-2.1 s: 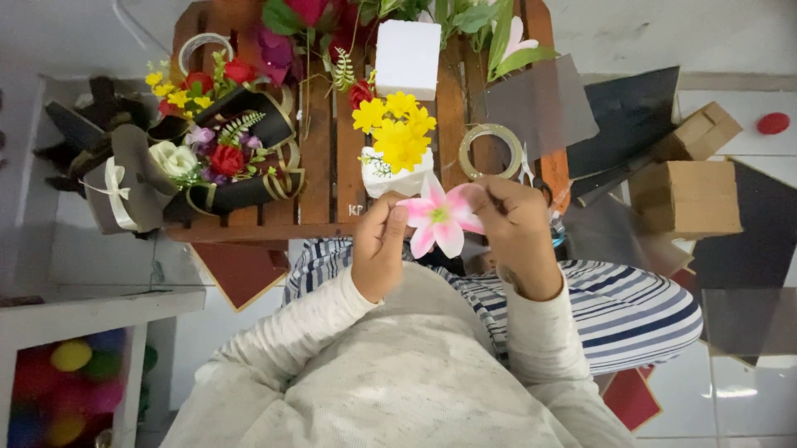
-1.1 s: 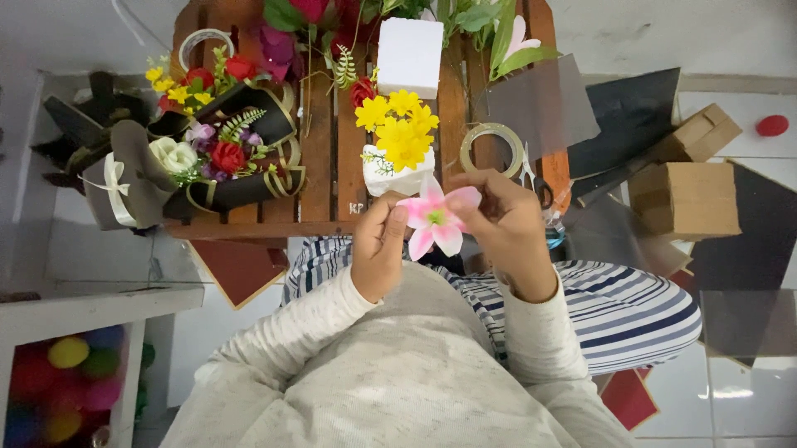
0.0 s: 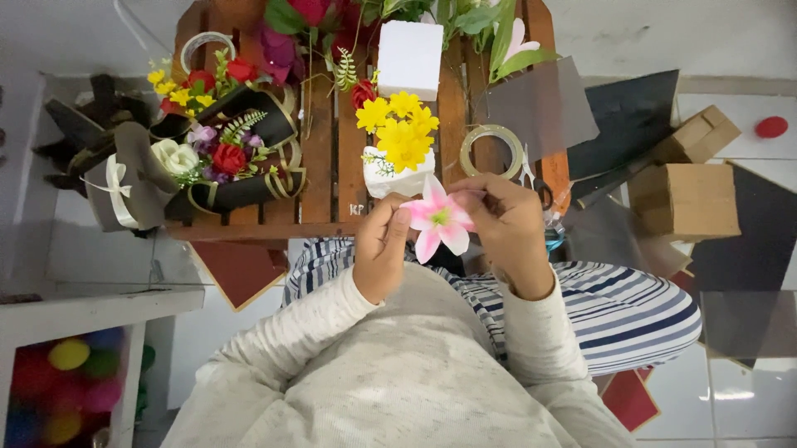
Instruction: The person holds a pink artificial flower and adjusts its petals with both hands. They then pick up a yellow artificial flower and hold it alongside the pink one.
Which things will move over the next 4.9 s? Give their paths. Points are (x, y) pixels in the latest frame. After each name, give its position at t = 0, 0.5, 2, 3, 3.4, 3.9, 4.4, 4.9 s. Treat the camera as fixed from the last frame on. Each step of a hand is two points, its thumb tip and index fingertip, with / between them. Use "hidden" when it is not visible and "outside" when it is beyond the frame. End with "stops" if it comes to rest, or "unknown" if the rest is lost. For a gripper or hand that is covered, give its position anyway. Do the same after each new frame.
pink artificial lily: (440, 217) (441, 220) (447, 232) (446, 223) (445, 217) (444, 214) stops
right hand: (460, 192)/(451, 188) (450, 203)/(449, 183) (438, 211)/(451, 211) (447, 206)/(447, 183) (458, 190)/(461, 179) (458, 193)/(465, 183) (459, 190)/(462, 185) (477, 177)/(471, 186)

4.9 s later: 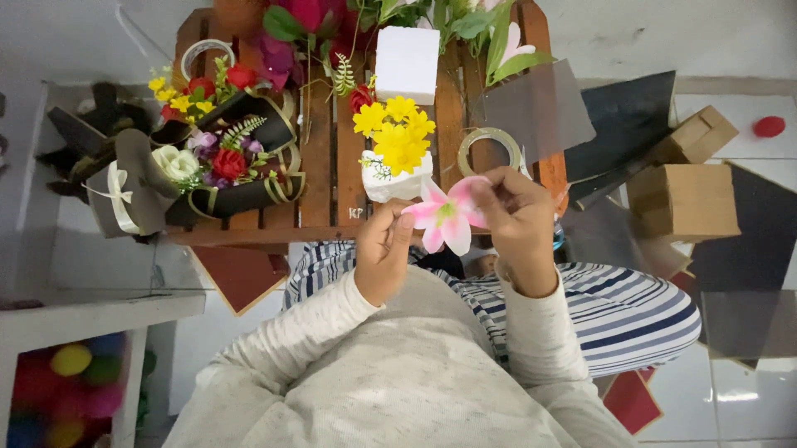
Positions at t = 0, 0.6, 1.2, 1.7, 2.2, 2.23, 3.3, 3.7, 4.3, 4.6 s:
pink artificial lily: (446, 213) (444, 214) (442, 212) (445, 210) (443, 211) (443, 212) (458, 195) (459, 182) (465, 164) (473, 151)
left hand: (404, 213)/(421, 223) (403, 215)/(423, 221) (407, 215)/(422, 217) (400, 215)/(416, 223) (406, 215)/(422, 224) (403, 214)/(421, 221) (368, 230)/(365, 206) (355, 234)/(366, 212) (355, 241)/(368, 224) (355, 239)/(368, 227)
right hand: (473, 180)/(468, 189) (478, 180)/(471, 195) (468, 181)/(462, 197) (458, 192)/(464, 190) (452, 193)/(459, 197) (453, 190)/(459, 197) (467, 173)/(469, 182) (474, 164)/(474, 174) (479, 138)/(481, 154) (481, 131)/(488, 142)

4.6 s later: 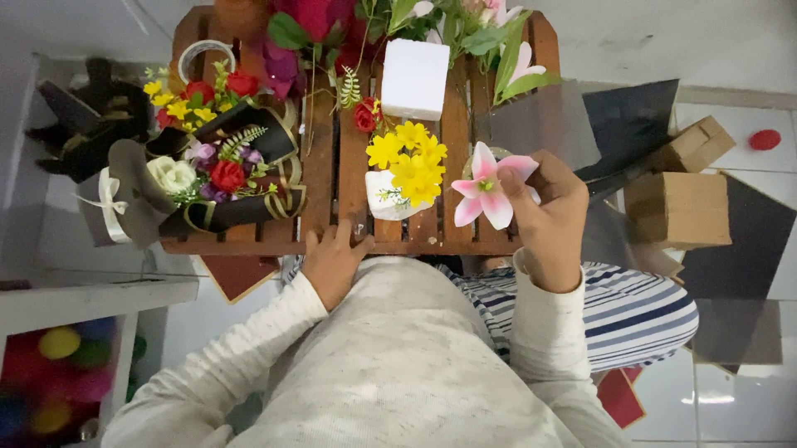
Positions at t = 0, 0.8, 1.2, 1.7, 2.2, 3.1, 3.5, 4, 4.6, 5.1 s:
pink artificial lily: (488, 185) (471, 203) (461, 231) (453, 254) (443, 257) (441, 256) (456, 236) (466, 231) (454, 236) (452, 233)
left hand: (357, 256)/(371, 243) (425, 244)/(410, 265) (443, 252)/(465, 231) (440, 248)/(456, 246) (443, 255)/(453, 255) (443, 260)/(456, 251) (462, 244)/(476, 234) (453, 237)/(470, 232) (444, 241)/(457, 233) (445, 235)/(458, 224)
right hand: (499, 166)/(504, 176) (481, 182)/(491, 181) (479, 203)/(479, 214) (451, 238)/(459, 239) (442, 240)/(450, 236) (442, 237)/(449, 239) (458, 219)/(464, 211) (476, 210)/(478, 208) (451, 210)/(473, 211) (445, 204)/(455, 168)

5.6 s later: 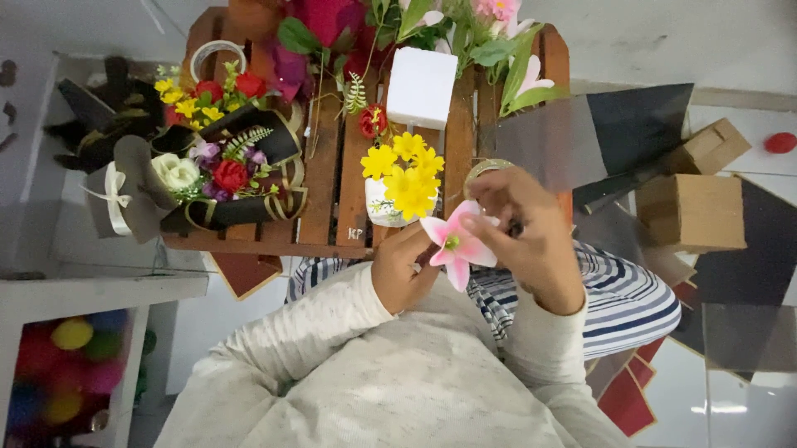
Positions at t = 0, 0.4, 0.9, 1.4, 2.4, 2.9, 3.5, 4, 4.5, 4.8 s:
right hand: (458, 214)/(468, 186) (479, 202)/(479, 199) (474, 207)/(474, 205) (478, 205)/(474, 209) (464, 228)/(466, 224) (474, 224)/(470, 194) (474, 223)/(493, 227) (490, 205)/(485, 206) (469, 236)/(466, 230) (512, 209)/(514, 203)

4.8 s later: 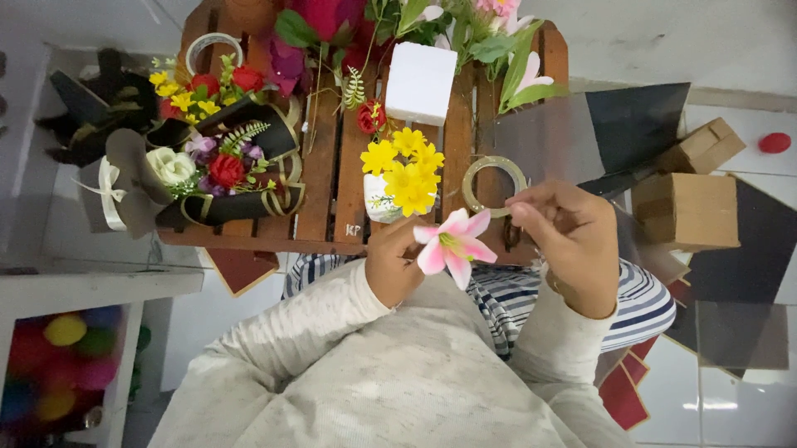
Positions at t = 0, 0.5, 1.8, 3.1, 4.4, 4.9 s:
left hand: (434, 231)/(438, 241) (431, 238)/(432, 245) (438, 234)/(437, 246) (444, 237)/(443, 246) (450, 239)/(446, 251) (448, 244)/(448, 253)
right hand: (513, 205)/(515, 199) (452, 230)/(452, 229) (495, 207)/(497, 194) (456, 220)/(458, 205) (481, 208)/(483, 179) (473, 210)/(472, 213)

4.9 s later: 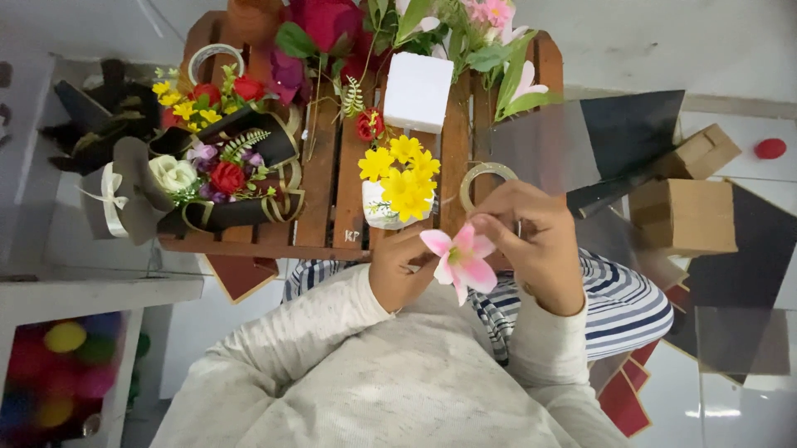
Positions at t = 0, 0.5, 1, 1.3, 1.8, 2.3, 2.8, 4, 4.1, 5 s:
right hand: (468, 215)/(467, 218) (465, 215)/(463, 218) (460, 217)/(456, 220) (488, 187)/(480, 185) (466, 207)/(463, 209) (450, 226)/(449, 227) (461, 215)/(454, 215) (456, 229)/(458, 230) (458, 221)/(458, 227) (460, 215)/(454, 224)

